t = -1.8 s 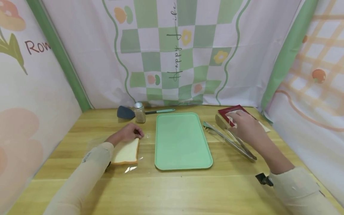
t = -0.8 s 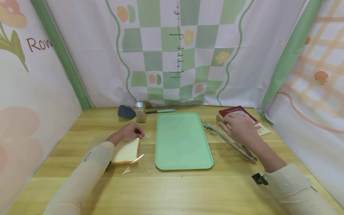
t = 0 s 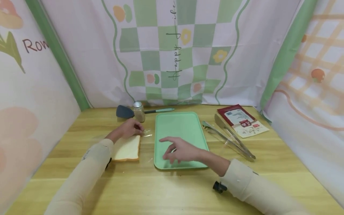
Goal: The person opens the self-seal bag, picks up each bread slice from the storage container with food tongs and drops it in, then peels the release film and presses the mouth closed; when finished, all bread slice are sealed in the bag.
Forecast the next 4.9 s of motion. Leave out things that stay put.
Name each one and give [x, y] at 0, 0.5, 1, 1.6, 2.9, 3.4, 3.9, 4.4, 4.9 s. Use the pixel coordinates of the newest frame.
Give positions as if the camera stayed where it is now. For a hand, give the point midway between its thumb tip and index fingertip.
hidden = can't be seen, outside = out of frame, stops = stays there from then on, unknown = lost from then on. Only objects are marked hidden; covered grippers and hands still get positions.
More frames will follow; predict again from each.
clear self-seal bag with bread slices: [126, 149] [126, 147] [126, 147] [126, 148] [165, 137] [179, 142] [187, 143] [190, 147] [195, 149]
left hand: [149, 132] [149, 131] [148, 130] [148, 131] [144, 108] [154, 115] [158, 119] [162, 126] [163, 133]
right hand: [168, 149] [151, 169] [153, 168] [150, 170] [202, 120] [220, 114] [226, 112] [230, 116] [238, 118]

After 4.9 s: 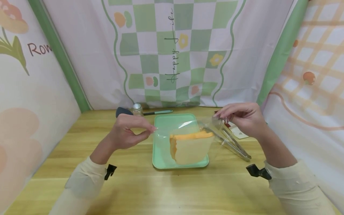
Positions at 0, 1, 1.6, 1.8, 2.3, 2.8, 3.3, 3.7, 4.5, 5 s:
clear self-seal bag with bread slices: [189, 146] [187, 145] [185, 143] [185, 141] [181, 139] [176, 137] [160, 139] [147, 143] [128, 153] [122, 156]
left hand: [159, 131] [162, 128] [166, 128] [165, 124] [160, 117] [151, 116] [134, 116] [119, 120] [95, 134] [92, 131]
right hand: [231, 117] [229, 115] [218, 118] [217, 116] [218, 114] [214, 112] [198, 116] [185, 120] [162, 129] [153, 129]

